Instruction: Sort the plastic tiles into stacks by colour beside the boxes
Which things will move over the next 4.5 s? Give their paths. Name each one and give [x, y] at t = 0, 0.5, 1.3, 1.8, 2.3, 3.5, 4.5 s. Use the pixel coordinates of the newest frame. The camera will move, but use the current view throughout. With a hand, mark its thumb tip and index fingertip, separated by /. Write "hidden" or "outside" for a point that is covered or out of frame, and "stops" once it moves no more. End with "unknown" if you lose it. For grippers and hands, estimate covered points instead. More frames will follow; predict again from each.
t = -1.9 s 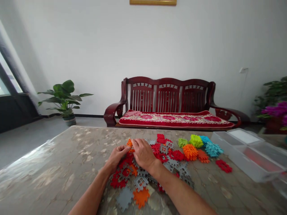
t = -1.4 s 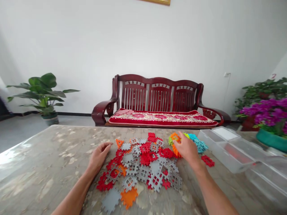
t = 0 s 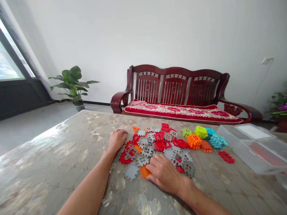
solid orange square tile: [145, 172] [145, 171] [162, 148] [168, 142] [210, 141] [205, 143] [203, 142]
right hand: [146, 179]/[150, 173] [145, 182]/[147, 167] [168, 147]/[166, 138] [170, 146]/[168, 135] [211, 144]/[208, 135] [207, 147]/[205, 135] [204, 145]/[203, 137]

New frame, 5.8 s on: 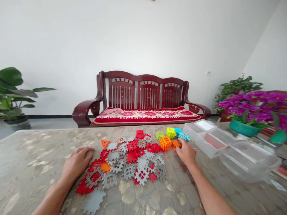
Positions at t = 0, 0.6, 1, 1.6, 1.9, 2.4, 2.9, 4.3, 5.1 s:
solid orange square tile: [105, 167] [105, 167] [105, 167] [105, 167] [105, 167] [106, 168] [106, 164] [143, 143] [175, 141]
right hand: [178, 147]/[178, 139] [175, 147]/[177, 141] [177, 146]/[173, 140] [113, 167]/[105, 158] [114, 165]/[112, 165] [111, 170]/[100, 169] [111, 170]/[102, 162] [143, 146]/[142, 137] [176, 141]/[177, 137]

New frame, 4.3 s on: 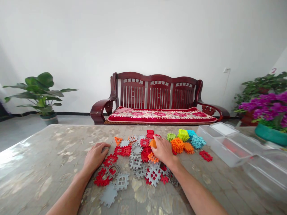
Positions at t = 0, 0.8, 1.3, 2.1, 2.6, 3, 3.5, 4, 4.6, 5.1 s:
solid orange square tile: [153, 143] [187, 144] [188, 145] [188, 145] [188, 145] [188, 145] [188, 145] [187, 145] [189, 145] [190, 143]
orange four-window tile: [153, 158] [153, 158] [153, 158] [159, 151] [162, 151] stops
right hand: [154, 146]/[153, 137] [188, 144]/[190, 140] [190, 146]/[188, 144] [160, 154]/[156, 151] [166, 155]/[164, 144] [165, 155]/[163, 145] [170, 149]/[168, 141] [187, 149]/[190, 142] [191, 148]/[190, 142] [190, 146]/[191, 141]

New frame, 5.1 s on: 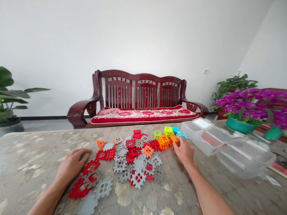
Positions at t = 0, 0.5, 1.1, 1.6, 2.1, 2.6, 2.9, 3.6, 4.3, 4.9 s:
solid orange square tile: [174, 139] [166, 139] [173, 142] [174, 142] hidden hidden hidden hidden hidden hidden
orange four-window tile: [148, 151] [148, 151] [148, 151] [148, 151] [148, 151] [148, 151] [148, 151] [148, 151] [173, 141] [172, 143]
right hand: [175, 142]/[176, 137] [166, 142]/[168, 137] [177, 144]/[177, 143] [179, 143]/[179, 144] [173, 139]/[171, 139] [166, 142]/[166, 138] [164, 142]/[166, 136] [148, 155]/[147, 144] [174, 140]/[175, 139] [147, 154]/[148, 146]

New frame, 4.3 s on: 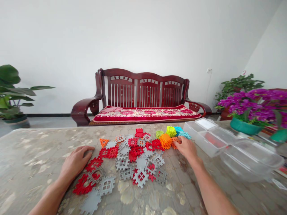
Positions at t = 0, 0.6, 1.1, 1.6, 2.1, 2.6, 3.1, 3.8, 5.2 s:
orange open-frame tile: hidden hidden hidden hidden [142, 142] [142, 142] [144, 140] [168, 136] [165, 139]
grey four-window tile: [140, 177] [140, 177] [139, 185] [134, 194] stops
left hand: [91, 152]/[94, 150] [91, 152]/[94, 150] [91, 152]/[94, 150] [90, 152]/[94, 150] [90, 152]/[94, 150] [90, 153]/[94, 150] [90, 152]/[94, 150] [90, 152]/[94, 150] [95, 153]/[100, 151]
right hand: [176, 140]/[177, 138] [150, 153]/[150, 145] [148, 155]/[148, 148] [143, 145]/[139, 138] [148, 142]/[138, 139] [145, 145]/[138, 143] [147, 145]/[143, 139] [172, 142]/[166, 134] [121, 138]/[115, 133]

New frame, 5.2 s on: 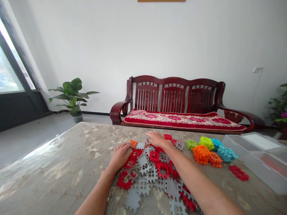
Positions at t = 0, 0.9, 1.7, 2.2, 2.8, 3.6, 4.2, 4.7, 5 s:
orange open-frame tile: hidden [157, 148] [155, 145] [154, 145] [155, 142] [215, 149] [203, 149] stops
right hand: [151, 140]/[145, 135] [172, 155]/[162, 151] [163, 148]/[159, 143] [159, 148]/[157, 144] [159, 146]/[157, 139] [217, 153]/[219, 146] [209, 151]/[210, 144] [176, 173]/[176, 153] [177, 164]/[174, 159]

